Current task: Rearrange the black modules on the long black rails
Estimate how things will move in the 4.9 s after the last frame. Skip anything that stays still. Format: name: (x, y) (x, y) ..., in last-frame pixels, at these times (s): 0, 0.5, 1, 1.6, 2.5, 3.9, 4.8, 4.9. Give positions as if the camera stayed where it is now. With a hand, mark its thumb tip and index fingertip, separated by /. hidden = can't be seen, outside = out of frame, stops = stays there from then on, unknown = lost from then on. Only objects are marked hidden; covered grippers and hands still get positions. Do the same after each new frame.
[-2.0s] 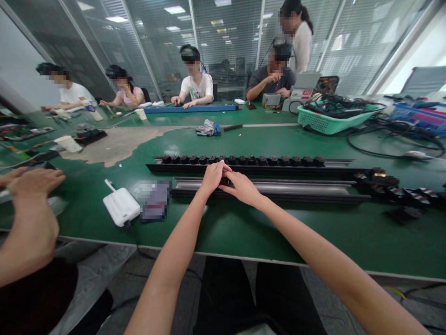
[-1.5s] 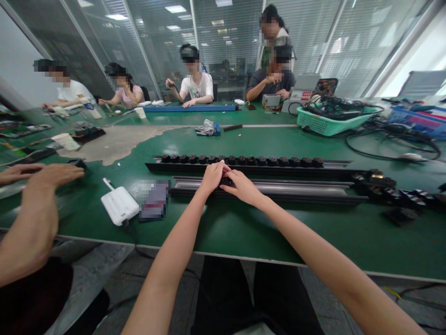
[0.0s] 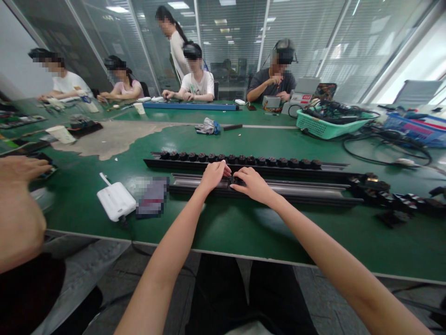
black socket module: (236, 181) (240, 181) (247, 182) (253, 182) (267, 183) (283, 185) (292, 185) (293, 184)
right hand: (232, 186)/(231, 179) (236, 186)/(236, 180) (242, 186)/(242, 180) (249, 187)/(248, 180) (262, 188)/(260, 181) (283, 189)/(279, 181) (292, 189)/(288, 181) (293, 189)/(289, 181)

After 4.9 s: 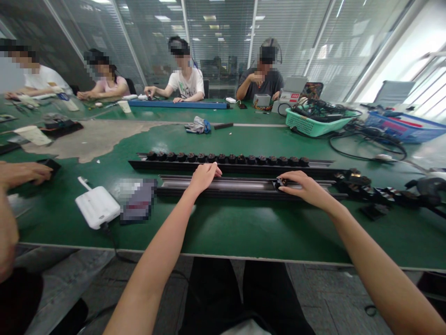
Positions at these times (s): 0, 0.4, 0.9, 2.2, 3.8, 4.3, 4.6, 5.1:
black socket module: (281, 183) (286, 184) (292, 184) (313, 185) (345, 185) (345, 185) (345, 185) (351, 182)
right hand: (281, 189)/(278, 181) (286, 189)/(282, 180) (293, 189)/(289, 180) (312, 190)/(306, 180) (347, 191)/(339, 181) (348, 190)/(340, 181) (357, 191)/(348, 183) (360, 187)/(357, 179)

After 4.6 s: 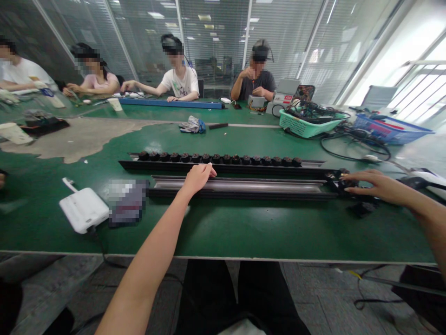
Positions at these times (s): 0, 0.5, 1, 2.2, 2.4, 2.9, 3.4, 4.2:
long black channel rail: (242, 189) (242, 189) (242, 189) (242, 189) (243, 188) (243, 191) (321, 171) (349, 188)
left hand: (212, 165)/(216, 176) (212, 163)/(216, 175) (212, 163)/(216, 175) (212, 164)/(216, 175) (213, 163)/(216, 175) (213, 163)/(212, 171) (216, 166)/(216, 156) (217, 165)/(217, 158)
right hand: (347, 190)/(339, 183) (350, 186)/(347, 179) (324, 186)/(316, 178) (335, 162)/(328, 156) (279, 194)/(271, 177) (262, 205)/(262, 186) (319, 177)/(325, 176) (352, 173)/(338, 180)

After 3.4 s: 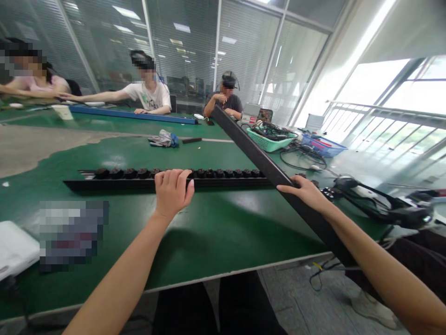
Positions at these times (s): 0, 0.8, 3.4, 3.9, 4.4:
long black channel rail: (282, 181) (304, 194) hidden hidden (305, 172)
right hand: (280, 187)/(285, 185) (303, 182)/(295, 188) unknown

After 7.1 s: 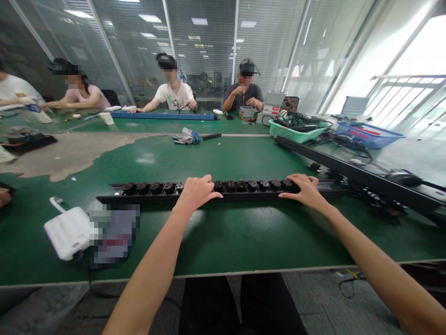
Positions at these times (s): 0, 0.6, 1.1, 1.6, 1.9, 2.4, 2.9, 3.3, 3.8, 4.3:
black socket module: (295, 184) (296, 184) (309, 184) (309, 184) (308, 185) (302, 182) (304, 184) stops
left hand: (223, 195)/(208, 193) (225, 184)/(217, 177) (224, 185)/(212, 185) (222, 184)/(209, 185) (222, 184)/(210, 185) (218, 182)/(207, 184) (218, 183)/(206, 185) (223, 182)/(213, 182) stops
right hand: (281, 194)/(284, 181) (281, 194)/(284, 180) (317, 178)/(310, 178) (314, 182)/(308, 184) (307, 185)/(306, 183) (299, 181)/(299, 180) (301, 182)/(300, 181) (303, 180)/(301, 178) (298, 183)/(302, 182) (299, 183)/(302, 182)

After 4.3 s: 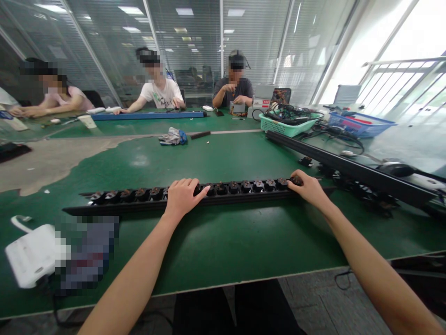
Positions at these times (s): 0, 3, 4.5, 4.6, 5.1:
black socket module: (295, 181) (315, 181) (328, 180) (330, 179) (338, 180)
right hand: (288, 182)/(291, 181) (305, 180)/(311, 179) (318, 181)/(324, 179) (319, 181)/(324, 179) (326, 181)/(332, 179)

